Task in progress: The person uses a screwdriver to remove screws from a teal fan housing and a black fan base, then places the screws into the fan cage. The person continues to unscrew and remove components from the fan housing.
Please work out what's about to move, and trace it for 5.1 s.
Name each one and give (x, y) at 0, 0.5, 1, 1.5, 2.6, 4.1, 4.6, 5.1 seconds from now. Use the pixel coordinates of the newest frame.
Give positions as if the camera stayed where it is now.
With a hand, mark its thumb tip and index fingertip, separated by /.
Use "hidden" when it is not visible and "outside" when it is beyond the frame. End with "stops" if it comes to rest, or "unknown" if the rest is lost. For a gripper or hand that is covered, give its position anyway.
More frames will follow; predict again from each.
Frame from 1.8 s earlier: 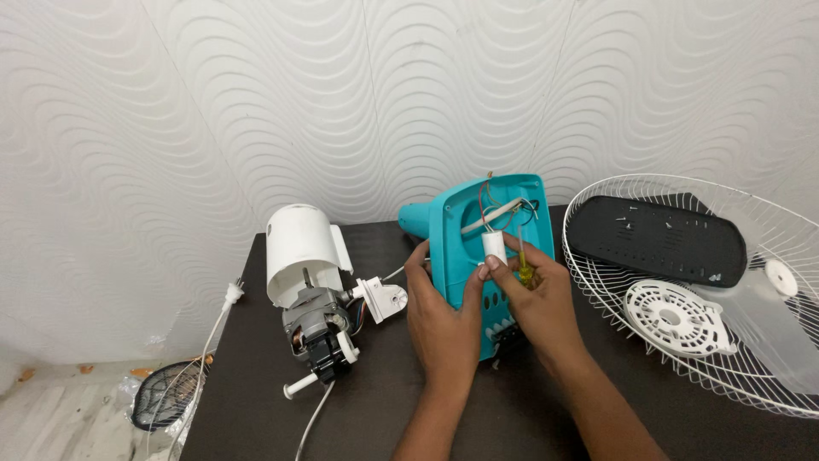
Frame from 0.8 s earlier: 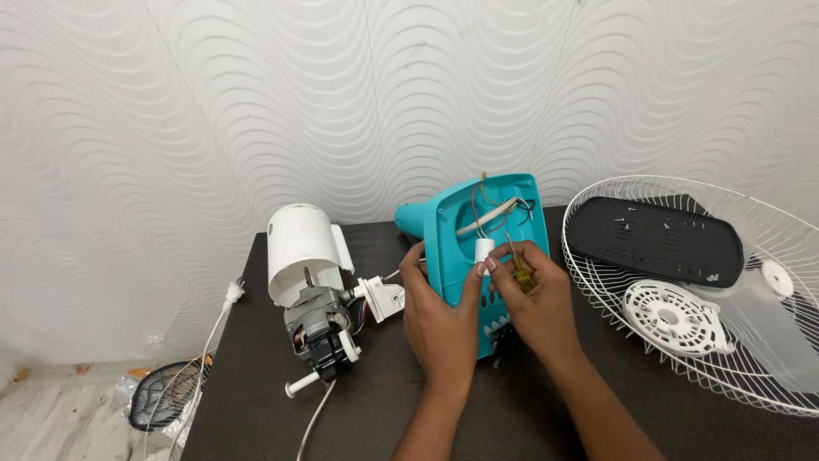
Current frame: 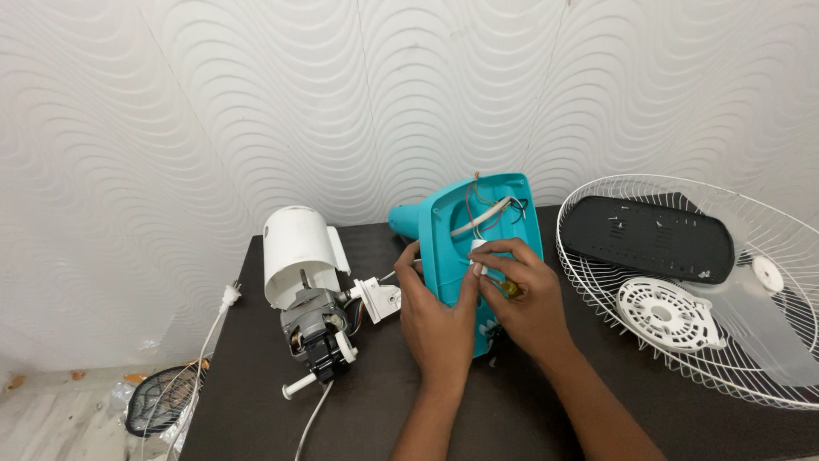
teal fan housing: (480, 256) (483, 256) (483, 255) (474, 258) (475, 265) (473, 268) stops
yellow-handled screwdriver: (504, 286) (509, 283) (508, 287) (500, 282) (516, 283) (497, 278) (491, 276) (491, 275)
left hand: (474, 267)/(422, 245) (454, 267)/(424, 243) (451, 265)/(423, 246) (462, 274)/(461, 257) (465, 275)/(459, 262) stops
right hand: (477, 281)/(473, 256) (478, 272)/(486, 253) (479, 279)/(481, 266) (484, 283)/(473, 268) (526, 298)/(507, 271) (494, 290)/(512, 279) (485, 284)/(518, 283) (483, 284)/(515, 279)

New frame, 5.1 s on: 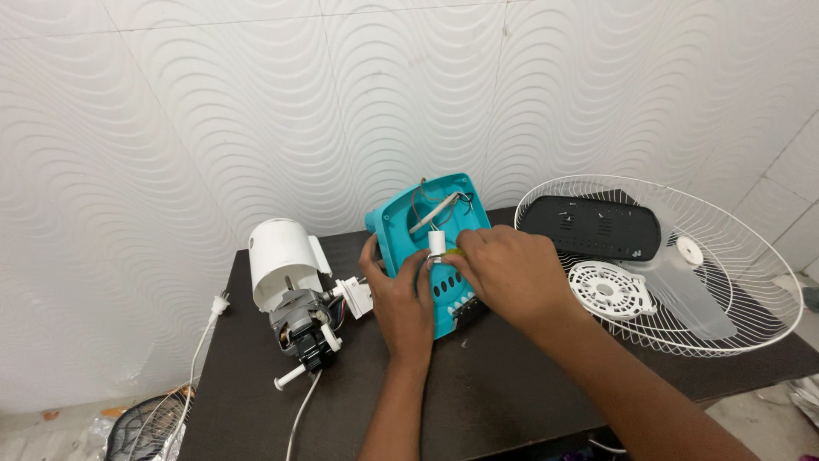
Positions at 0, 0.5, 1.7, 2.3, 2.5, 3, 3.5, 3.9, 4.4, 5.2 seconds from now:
right hand: (447, 261)/(473, 255) (448, 261)/(477, 255) (451, 254)/(481, 254) (455, 258)/(486, 261) (466, 267)/(476, 254) (461, 263)/(473, 250) (459, 269)/(468, 254) (445, 254)/(477, 262) (451, 264)/(468, 256) (449, 260)/(473, 266)

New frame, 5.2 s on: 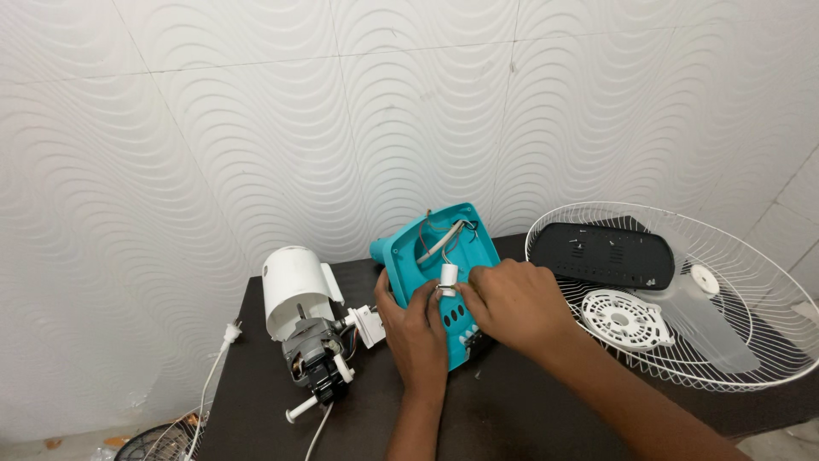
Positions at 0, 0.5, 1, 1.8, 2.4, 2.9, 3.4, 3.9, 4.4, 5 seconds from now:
teal fan housing: (448, 286) (446, 284) (445, 284) (458, 287) (467, 290) (467, 291) (472, 294) (470, 295) (465, 293) (464, 291)
yellow-handled screwdriver: (459, 288) (466, 292) (459, 288) (471, 288) (475, 274) (473, 277) (499, 305) (495, 304) (478, 305) (489, 299)
left hand: (441, 291)/(434, 281) (437, 290)/(432, 280) (437, 291)/(431, 280) (434, 291)/(429, 270) (445, 293)/(441, 273) (445, 293)/(441, 275) (464, 298)/(454, 290) (462, 299)/(453, 289) stops
right hand: (461, 288)/(485, 295) (467, 303)/(475, 281) (462, 285)/(489, 299) (460, 296)/(469, 278) (467, 294)/(471, 256) (467, 303)/(469, 256) (502, 320)/(501, 301) (496, 318)/(494, 300) (476, 309)/(492, 314) (483, 308)/(496, 293)

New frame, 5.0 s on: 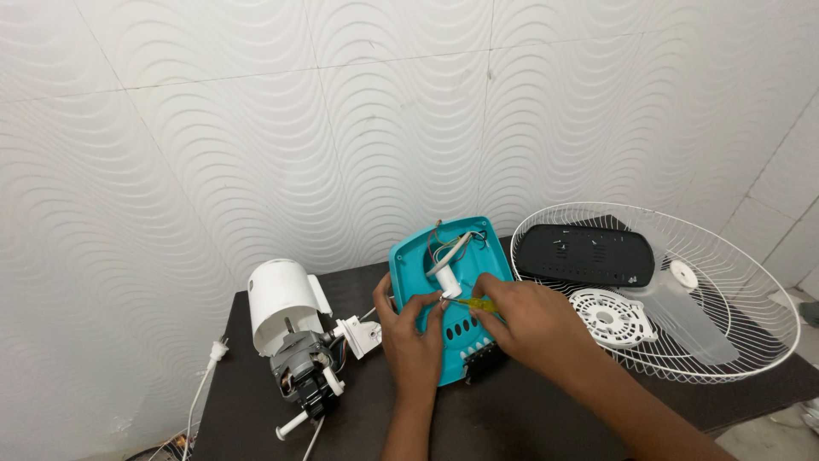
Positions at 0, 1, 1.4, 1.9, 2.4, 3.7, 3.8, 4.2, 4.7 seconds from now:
yellow-handled screwdriver: (477, 303) (461, 299) (460, 301) (498, 308) (481, 358) (462, 351) (462, 351) (487, 345) (489, 344)
black push-button switch block: (484, 361) (484, 361) (484, 361) (484, 361) (479, 364) (459, 341) stops
left hand: (446, 303)/(438, 296) (445, 303)/(438, 295) (442, 304)/(436, 297) (448, 304)/(431, 289) (418, 345)/(408, 313) (417, 371)/(426, 339) (414, 370)/(427, 339) (434, 372)/(420, 333) (434, 362)/(419, 339)
right hand: (471, 313)/(483, 297) (461, 308)/(462, 293) (458, 307)/(473, 310) (506, 314)/(505, 315) (479, 374)/(475, 348) (474, 346)/(457, 324) (476, 346)/(456, 325) (474, 359)/(482, 306) (482, 352)/(476, 317)

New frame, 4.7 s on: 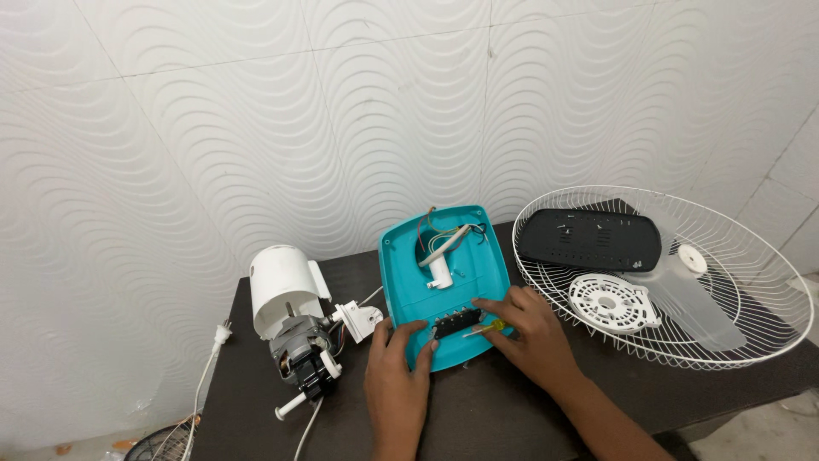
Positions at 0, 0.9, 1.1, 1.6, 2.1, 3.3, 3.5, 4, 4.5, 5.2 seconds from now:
yellow-handled screwdriver: (490, 328) (475, 340) (476, 339) (473, 353) (486, 343) (486, 348) (486, 347) (488, 346) (489, 342) (469, 361)
right hand: (483, 335)/(477, 301) (468, 332)/(465, 309) (473, 327)/(467, 306) (466, 335)/(462, 313) (470, 336)/(479, 304) (474, 332)/(479, 312) (474, 330)/(479, 311) (475, 333)/(478, 314) (481, 330)/(477, 313) (452, 346)/(448, 316)

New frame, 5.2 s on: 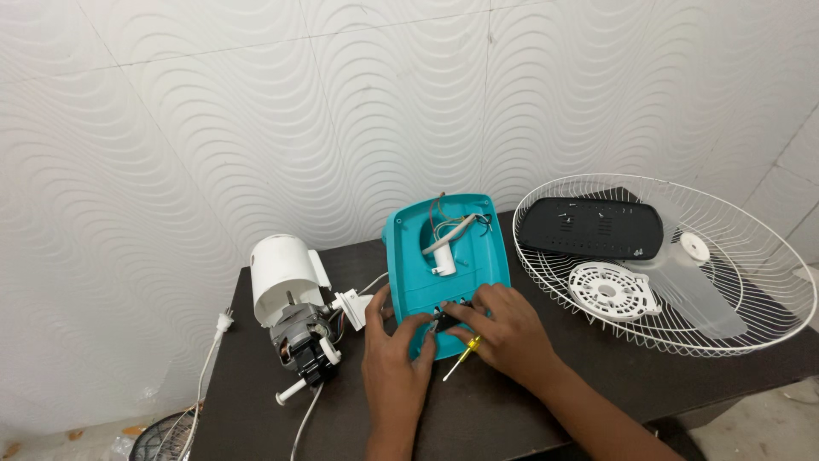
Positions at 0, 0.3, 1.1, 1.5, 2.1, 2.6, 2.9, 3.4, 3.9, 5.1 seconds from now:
teal fan housing: (448, 275) (443, 278) (441, 278) (442, 278) (433, 274) (435, 273) (429, 275) (426, 276) (432, 274) (441, 272)
yellow-handled screwdriver: (468, 350) (457, 355) (460, 354) (468, 355) (501, 330) (503, 329) (494, 332) (490, 332) (494, 331) (499, 325)
left hand: (432, 336)/(427, 317) (434, 340)/(426, 324) (437, 343)/(425, 323) (441, 341)/(429, 320) (432, 326)/(421, 318) (433, 325)/(421, 310) (432, 329)/(422, 311) (433, 333)/(423, 314) (434, 327)/(426, 306) (496, 393)/(503, 360)
right hand: (451, 335)/(447, 305) (450, 334)/(443, 310) (448, 332)/(447, 311) (450, 334)/(445, 308) (480, 310)/(485, 295) (476, 318)/(487, 300) (476, 313)/(489, 295) (474, 307)/(469, 289) (478, 309)/(482, 293) (500, 315)/(488, 269)

